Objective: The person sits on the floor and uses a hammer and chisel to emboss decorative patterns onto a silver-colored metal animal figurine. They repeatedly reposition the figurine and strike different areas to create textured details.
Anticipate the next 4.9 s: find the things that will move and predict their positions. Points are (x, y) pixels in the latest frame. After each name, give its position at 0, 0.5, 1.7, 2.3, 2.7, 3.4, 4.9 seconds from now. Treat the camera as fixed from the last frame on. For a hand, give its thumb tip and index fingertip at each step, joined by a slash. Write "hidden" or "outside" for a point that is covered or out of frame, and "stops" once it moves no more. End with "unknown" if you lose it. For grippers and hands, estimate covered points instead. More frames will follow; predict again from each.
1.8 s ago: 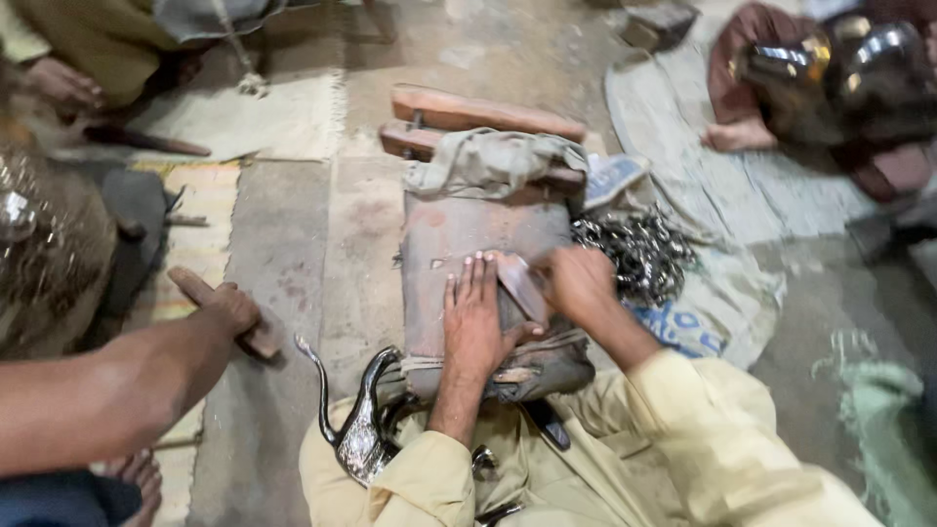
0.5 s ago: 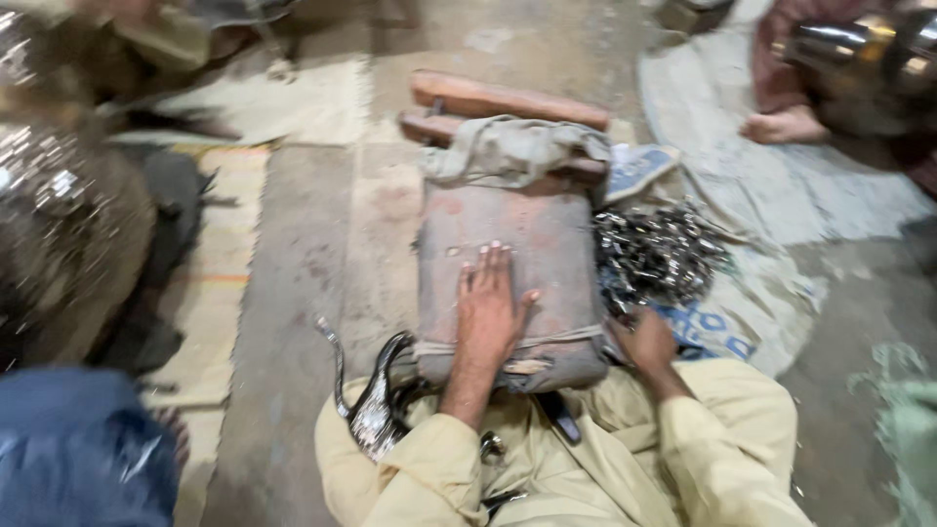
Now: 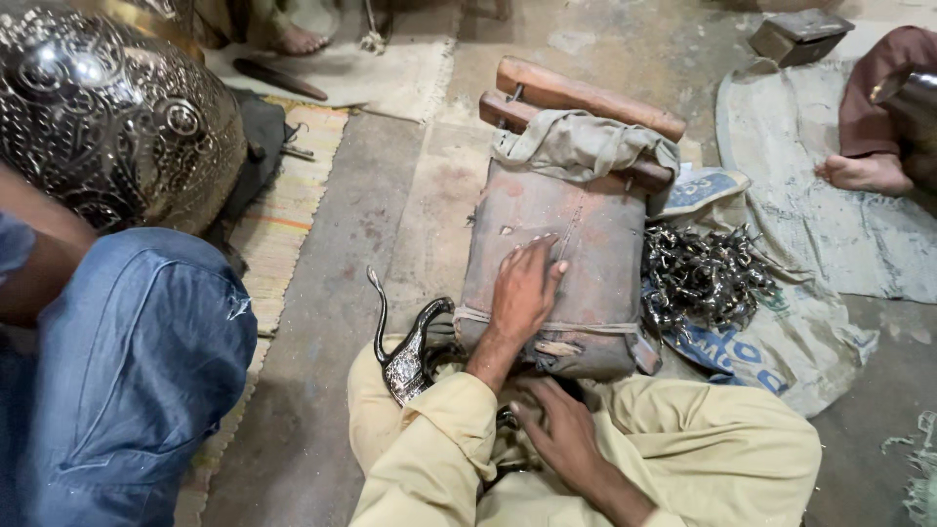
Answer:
silver metal lion figurine: (416, 386) (451, 444) (531, 333) (555, 300) (562, 327) stops
small wooden-handled chisel: hidden hidden hidden hidden hidden (476, 316) (521, 298)
long dark wooden mallet stick: (583, 401) (583, 401) (583, 401) (583, 401) (583, 401) (583, 401) (711, 353)
left hand: (561, 264)/(552, 239) (397, 325)/(377, 327) (413, 312)/(436, 319) (465, 308)/(470, 332) (521, 340)/(508, 313) (469, 303)/(476, 303) (539, 317)/(530, 291)
right hand: (523, 415)/(529, 397) (494, 406)/(508, 412) (588, 275)/(591, 259) (571, 209)/(582, 201) (632, 224)/(602, 244) (604, 436)/(598, 433) (654, 374)/(661, 361)

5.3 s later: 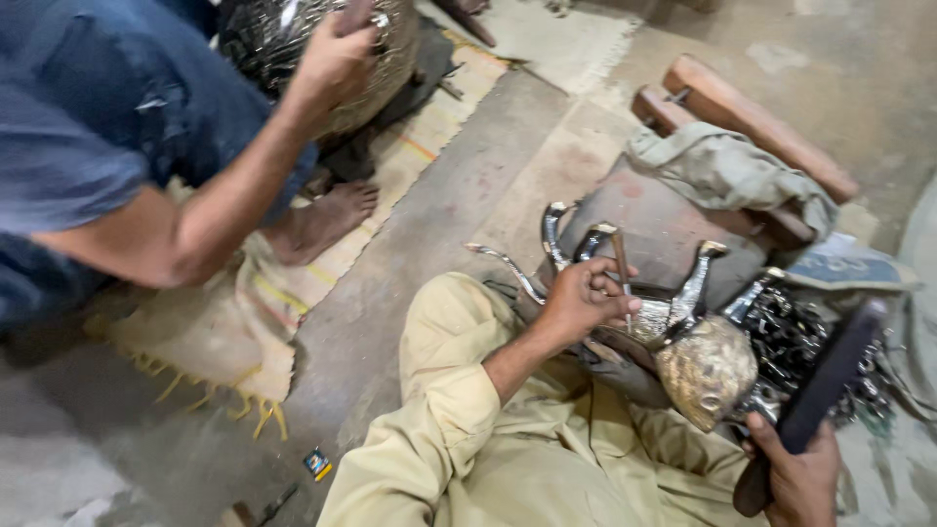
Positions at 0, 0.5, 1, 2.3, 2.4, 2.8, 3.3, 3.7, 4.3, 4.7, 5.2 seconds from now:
small wooden-handled chisel: (624, 274) (641, 249) (655, 257) (663, 270) (662, 270) (663, 274) (665, 272) (667, 273) (674, 273) (682, 276) (677, 281)
long dark wooden mallet stick: (813, 403) (933, 409) (820, 344) (772, 188) (777, 196) (809, 210) (783, 205) (802, 212) (815, 226) (828, 235) (837, 237)
left hand: (635, 303)/(634, 275) (656, 282)/(654, 258) (667, 286)/(662, 265) (671, 291)/(664, 271) (667, 290)/(664, 270) (677, 295)/(662, 277) (681, 299)/(658, 283) (680, 300)/(665, 280) stops
right hand: (754, 420)/(779, 413) (878, 427)/(873, 408) (791, 376)/(795, 359) (780, 222)/(769, 150) (792, 231)/(774, 174) (814, 243)/(784, 202) (801, 242)/(784, 195) (810, 245)/(778, 207) (817, 259)/(792, 205) (836, 261)/(815, 225) (828, 253)/(826, 221)

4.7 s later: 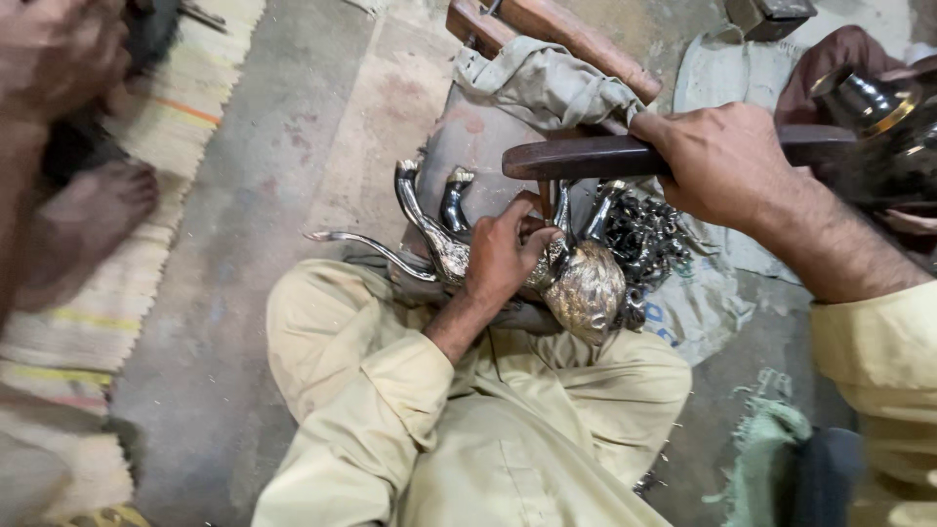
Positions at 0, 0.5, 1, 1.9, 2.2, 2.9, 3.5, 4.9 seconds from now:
small wooden-handled chisel: (546, 208) (544, 214) (539, 215) (551, 215) (551, 221) (549, 220) (552, 220) (550, 231)
long dark wooden mallet stick: (676, 152) (683, 152) (667, 150) (696, 184) (704, 189) (704, 188) (705, 196) (702, 182)
left hand: (555, 233)/(534, 219) (553, 230)/(536, 212) (551, 235)/(537, 220) (539, 244)/(541, 220) (546, 241)/(543, 218) (549, 239)/(541, 217) (549, 242)/(543, 223) (549, 251)/(540, 234)
right hand: (670, 172)/(651, 141) (663, 166)/(658, 136) (675, 183)/(665, 144) (692, 204)/(683, 168) (692, 207)/(679, 167) (686, 204)/(688, 174) stops

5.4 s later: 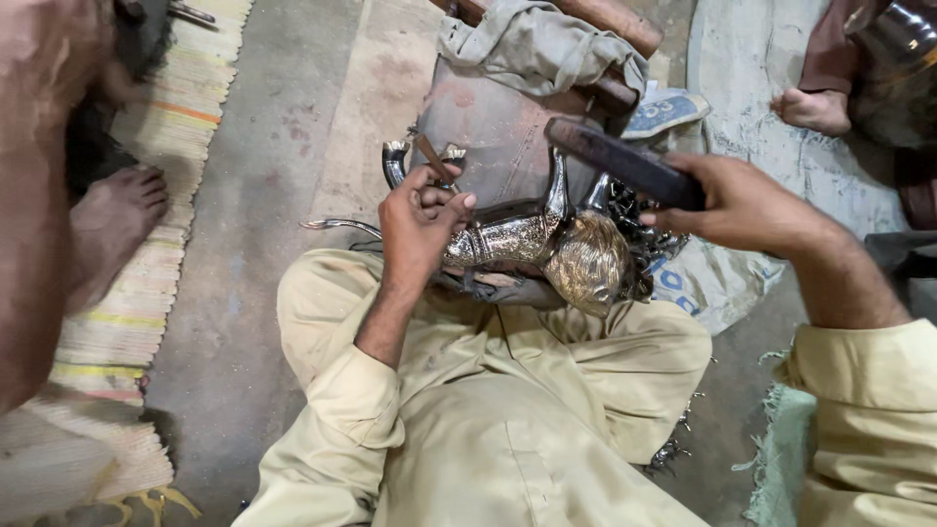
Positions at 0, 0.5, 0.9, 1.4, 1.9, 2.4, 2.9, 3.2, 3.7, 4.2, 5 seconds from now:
small wooden-handled chisel: (441, 167) (452, 168) (464, 175) (471, 171) (468, 173) (465, 171) (471, 173) (473, 182) stops
long dark wooden mallet stick: (666, 181) (584, 151) (588, 109) (602, 110) (600, 103) (586, 101) (600, 116) (584, 106) (614, 121) (606, 130) (620, 129)
left hand: (472, 195)/(460, 171) (473, 195)/(448, 171) (476, 199)/(454, 171) (484, 201)/(461, 178) (481, 204)/(460, 176) (482, 203)/(462, 171) (474, 200)/(466, 173) (489, 206)/(468, 187) (482, 207)/(464, 193) (481, 209)/(465, 199) (478, 209)/(463, 188)
right hand: (647, 226)/(651, 194) (568, 182)/(576, 134) (573, 138)/(541, 87) (583, 131)/(560, 92) (590, 132)/(570, 90) (584, 133)/(570, 86) (587, 143)/(565, 95) (579, 135)/(563, 89) (601, 144)/(582, 100) (602, 155)/(580, 108) (614, 152)/(586, 114)

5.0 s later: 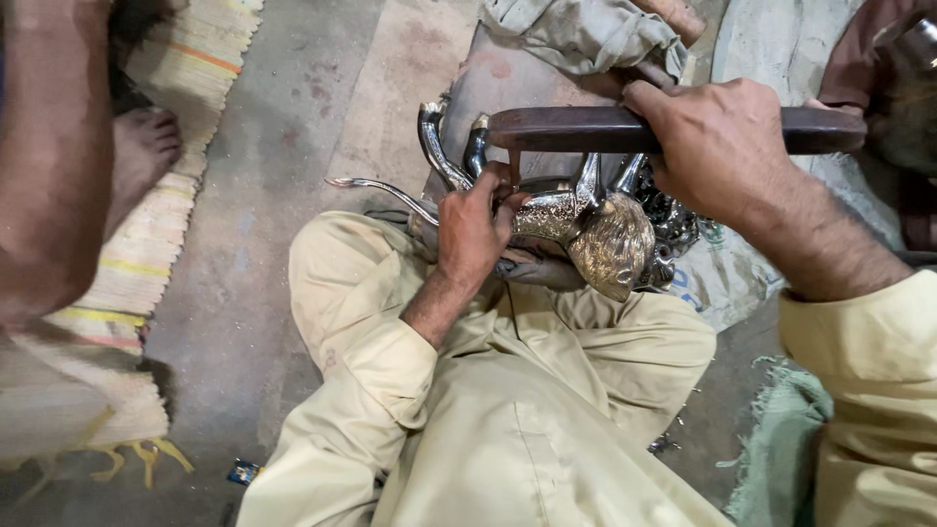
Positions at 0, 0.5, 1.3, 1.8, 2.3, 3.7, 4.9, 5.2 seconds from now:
small wooden-handled chisel: (514, 173) (513, 181) (514, 185) (518, 199) (518, 206) hidden hidden hidden
long dark wooden mallet stick: (676, 129) (672, 129) (689, 148) (696, 160) (691, 170) (679, 193) (701, 207) (702, 210)
left hand: (514, 195)/(502, 172) (517, 195)/(506, 181) (523, 205)/(511, 189) (524, 206)/(513, 191) (515, 211)/(511, 197) (502, 223)/(510, 204) (504, 220)/(512, 202) (484, 201)/(485, 188)
right hand: (667, 151)/(644, 110) (658, 150)/(645, 105) (666, 165)/(658, 123) (670, 163)/(657, 134) (672, 177)/(671, 153) (678, 199)/(674, 180) (678, 197)/(666, 186) (681, 218)/(671, 192)

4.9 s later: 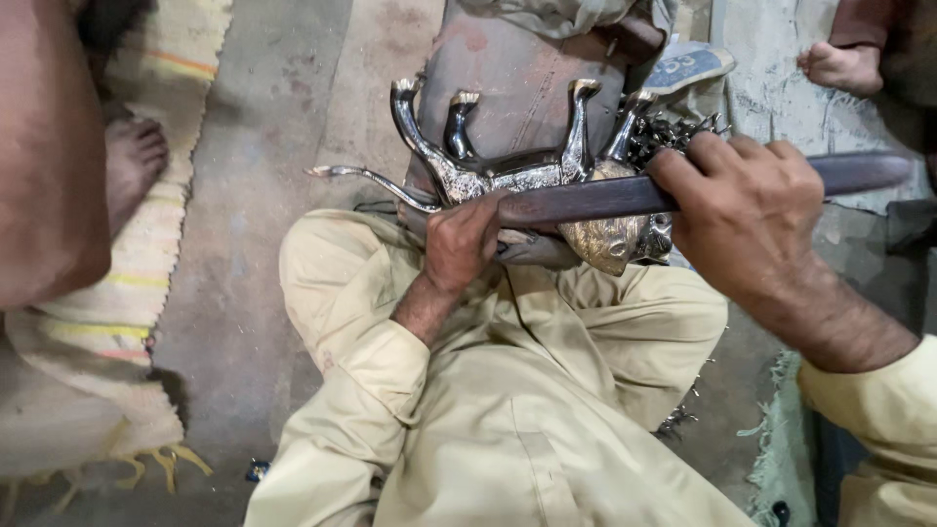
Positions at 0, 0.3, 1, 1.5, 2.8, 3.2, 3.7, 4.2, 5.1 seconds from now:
small wooden-handled chisel: hidden hidden (473, 116) (488, 119) (487, 120) (490, 123) stops
long dark wooden mallet stick: (704, 190) (705, 190) (652, 191) (633, 68) (623, 44) (639, 66) (628, 40) (623, 68) (657, 90)
left hand: (496, 207)/(503, 188) (473, 189)/(473, 175) (491, 156)/(471, 120) (497, 157)/(477, 121) (494, 158)/(477, 115) (496, 157)/(476, 110) (497, 162)/(482, 124) stops
right hand: (680, 180)/(666, 169) (683, 199)/(672, 171) (628, 227)/(628, 199) (621, 96)/(607, 29) (620, 97)/(614, 48) (633, 97)/(625, 42) (626, 95)/(621, 47) (629, 97)/(629, 44) (643, 109)/(637, 60)

